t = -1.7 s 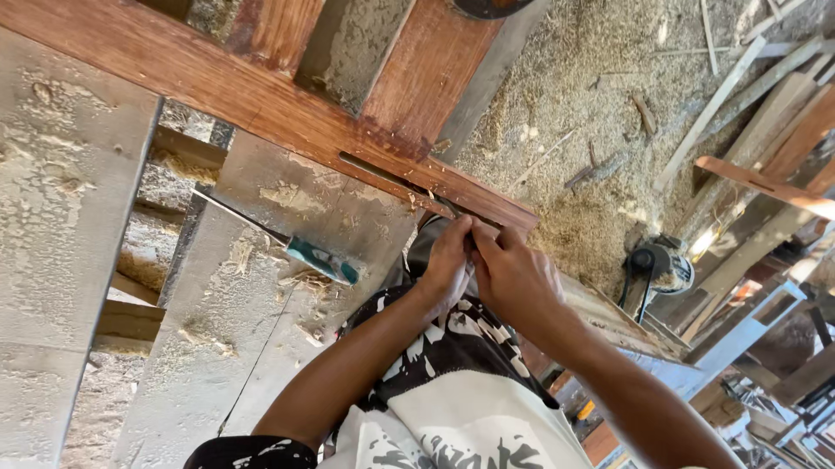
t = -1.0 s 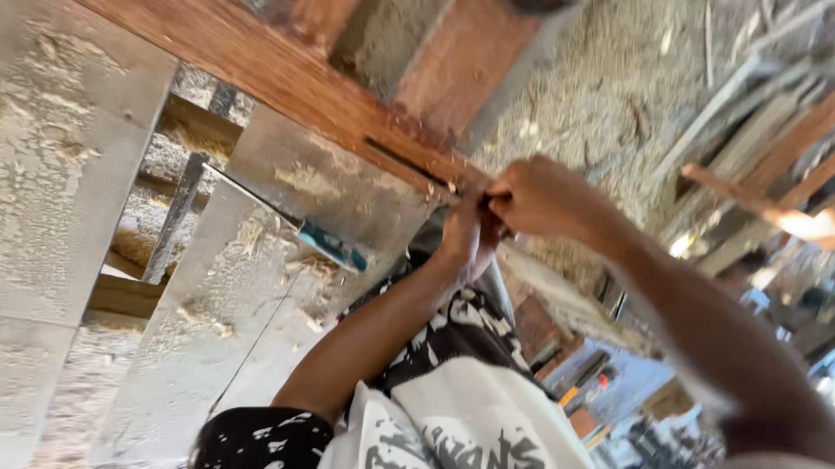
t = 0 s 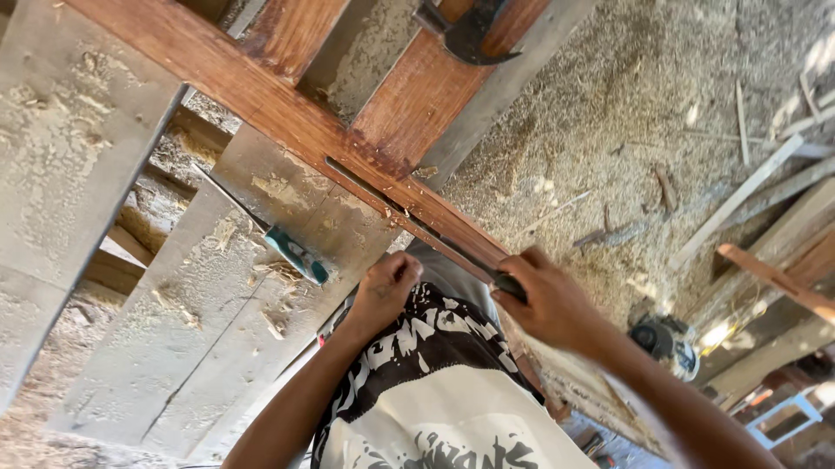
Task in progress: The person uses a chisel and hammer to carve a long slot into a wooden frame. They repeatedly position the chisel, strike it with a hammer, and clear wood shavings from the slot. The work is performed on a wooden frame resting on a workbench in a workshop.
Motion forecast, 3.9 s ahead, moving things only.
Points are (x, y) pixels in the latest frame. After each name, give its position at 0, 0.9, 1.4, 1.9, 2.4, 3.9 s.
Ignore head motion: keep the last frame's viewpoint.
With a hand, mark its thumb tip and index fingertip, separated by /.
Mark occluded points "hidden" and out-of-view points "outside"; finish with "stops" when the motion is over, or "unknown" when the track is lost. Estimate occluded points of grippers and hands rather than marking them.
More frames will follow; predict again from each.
narrow chisel with dark green handle: (488, 271) (432, 248) (420, 244) (424, 241) (415, 246) (437, 254)
left hand: (420, 268)/(419, 275) (427, 237)/(435, 257) (421, 242)/(429, 252) (425, 229)/(430, 243) (418, 236)/(422, 251) (437, 247)/(448, 257)
right hand: (496, 295)/(503, 277) (440, 269)/(441, 260) (414, 283)/(427, 247) (418, 252)/(410, 242) (406, 264)/(405, 244) (443, 277)/(438, 254)

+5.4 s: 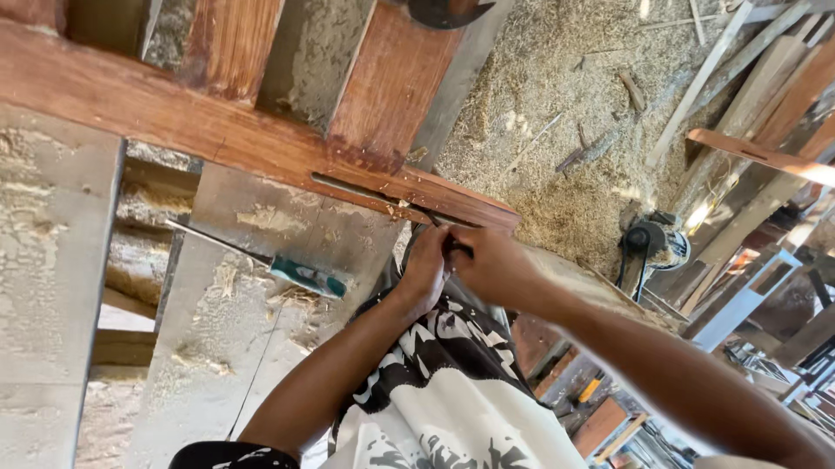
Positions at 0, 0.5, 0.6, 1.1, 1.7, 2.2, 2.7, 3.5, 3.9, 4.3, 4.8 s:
narrow chisel with dark green handle: (449, 238) (457, 247) (458, 249) (446, 261) (460, 226) (451, 254) (466, 227) (489, 254) (484, 251) (478, 237) (462, 210)
left hand: (440, 226)/(453, 237) (454, 240)/(462, 257) (454, 237)/(466, 247) (444, 244)/(454, 253) (456, 217)/(474, 231) (450, 245)/(462, 247) (461, 223)/(471, 246) (475, 227)/(495, 239) (464, 232)/(492, 231) (466, 215)/(488, 209) (453, 203)/(484, 213)
right hand: (455, 256)/(448, 247) (464, 276)/(457, 248) (460, 274)/(459, 237) (443, 282)/(450, 244) (466, 242)/(453, 231) (449, 276)/(457, 241) (471, 238)/(466, 240) (506, 290)/(477, 254) (503, 284)/(473, 247) (481, 277)/(460, 243) (473, 241)/(461, 220)

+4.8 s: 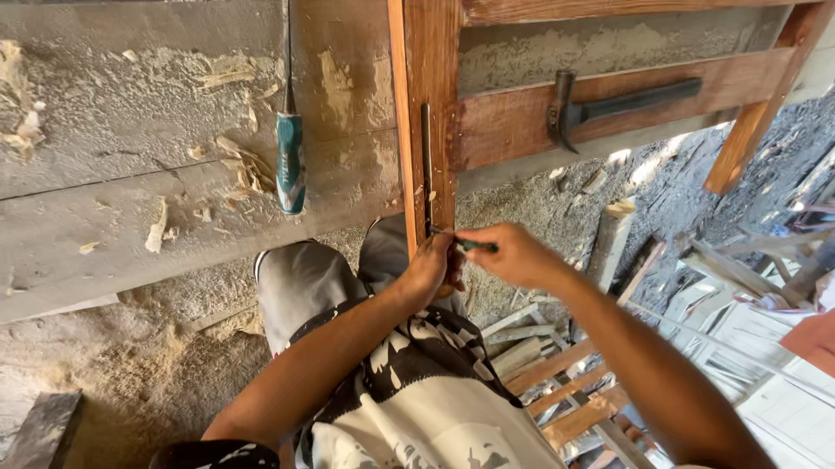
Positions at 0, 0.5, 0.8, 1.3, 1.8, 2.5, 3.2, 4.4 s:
narrow chisel with dark green handle: (461, 242) (444, 264) (450, 257) (450, 286) (444, 276) (453, 280) (454, 263) (440, 264)
left hand: (448, 234)/(459, 261) (433, 248)/(445, 265) (436, 238)/(449, 250) (440, 263)/(448, 283) (441, 262)/(437, 265) (461, 287)/(453, 268) (439, 250)/(452, 268) (432, 260)/(433, 244)
right hand: (468, 265)/(457, 247) (453, 294)/(457, 254) (459, 263)/(455, 235) (462, 310)/(465, 268) (454, 301)/(459, 259) (462, 303)/(462, 267) (474, 281)/(461, 261) (454, 285)/(459, 249)

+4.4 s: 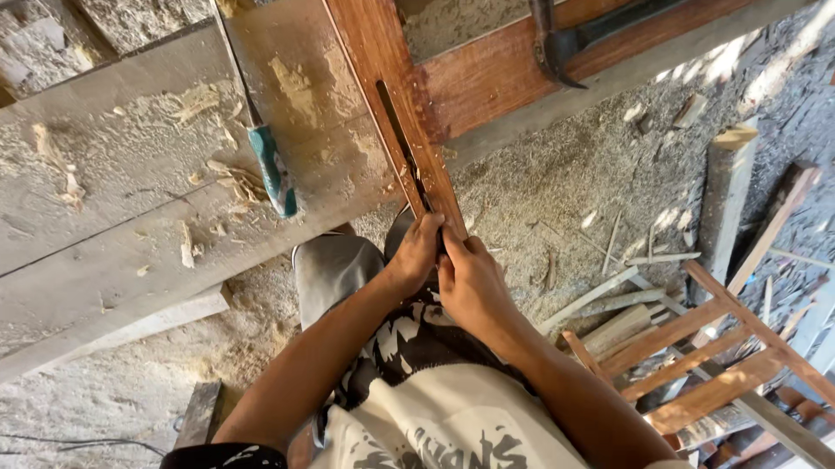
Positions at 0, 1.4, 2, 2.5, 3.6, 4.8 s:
narrow chisel with dark green handle: (441, 242) (477, 244) (514, 269) (459, 273) (243, 230) (265, 152)
long chisel with teal and white handle: (256, 121) (256, 121) (256, 121) (256, 121) (406, 122) (444, 149)
left hand: (442, 239)/(442, 223) (422, 177)/(417, 171) (394, 268)/(394, 259) (431, 271)/(447, 250) (255, 229)/(237, 237) (421, 170)/(422, 154)
right hand: (445, 262)/(445, 224) (475, 260)/(474, 239) (524, 296)/(515, 264) (462, 295)/(465, 262) (372, 136)/(387, 129) (429, 173)/(442, 155)

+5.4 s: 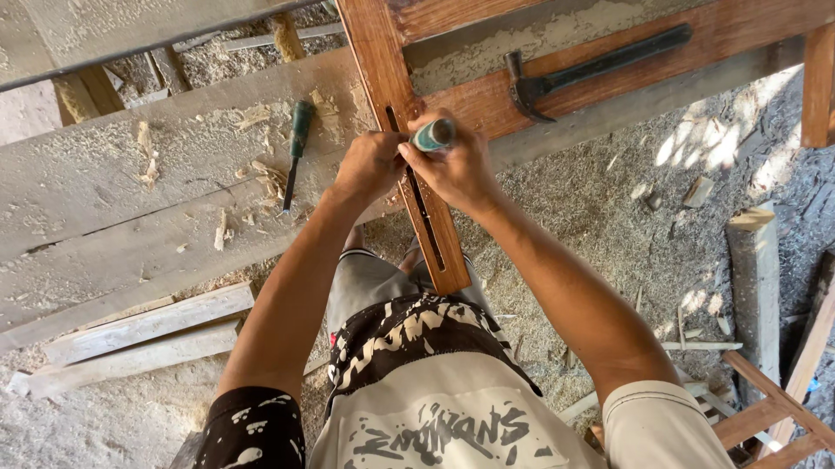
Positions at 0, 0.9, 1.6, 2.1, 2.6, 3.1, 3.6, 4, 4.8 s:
long chisel with teal and white handle: (420, 141) (428, 150) (431, 213) (428, 218) (435, 227) (449, 237) (438, 235) (447, 267) (431, 233)
left hand: (409, 154)/(414, 144) (414, 155)/(415, 154) (414, 184)/(419, 173) (419, 199)/(420, 179) (420, 209)/(426, 196) (428, 223)/(437, 205) (421, 206)/(430, 187) (437, 253)/(442, 231) (418, 207)/(424, 183)
right hand: (405, 146)/(416, 134) (416, 149)/(428, 141) (425, 222)/(424, 196) (421, 237)/(424, 209) (433, 240)/(436, 214) (445, 246)/(448, 224) (432, 248)/(437, 217) (441, 275)/(442, 249) (422, 238)/(423, 210)

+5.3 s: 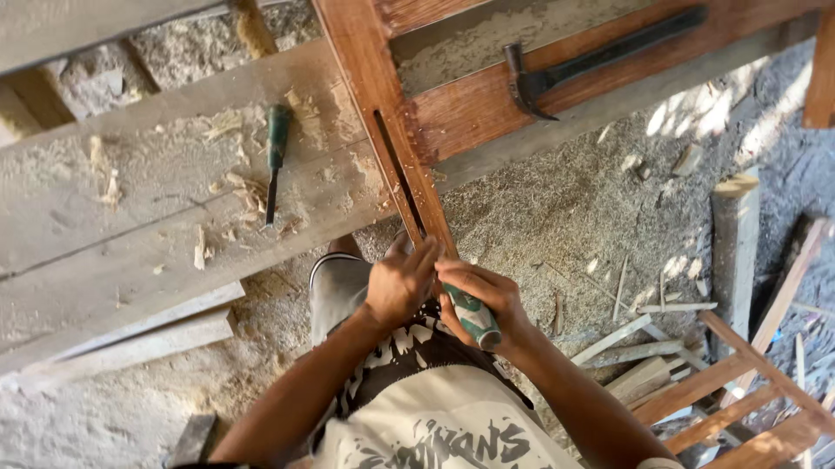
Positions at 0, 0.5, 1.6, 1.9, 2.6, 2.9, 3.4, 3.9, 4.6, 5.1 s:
long chisel with teal and white handle: (446, 285) (446, 273) (450, 281) (441, 262) (465, 302) (444, 257) (464, 282) (447, 239) (446, 273) (451, 252)
left hand: (431, 263)/(435, 244) (428, 241)/(435, 220) (438, 260)/(443, 246) (425, 236)/(428, 215) (443, 275)/(448, 257) (432, 243)/(438, 230) (446, 272)/(442, 274) (440, 254)/(440, 250) (447, 285)/(449, 279) (453, 267)/(448, 263)
right hand: (444, 299)/(442, 272) (443, 280)/(438, 261) (446, 297)/(444, 275) (434, 274)/(431, 252) (462, 311)/(461, 291) (439, 278)/(436, 255) (455, 296)/(452, 289) (425, 245)/(437, 245) (432, 295)/(444, 294) (430, 257)/(440, 259)

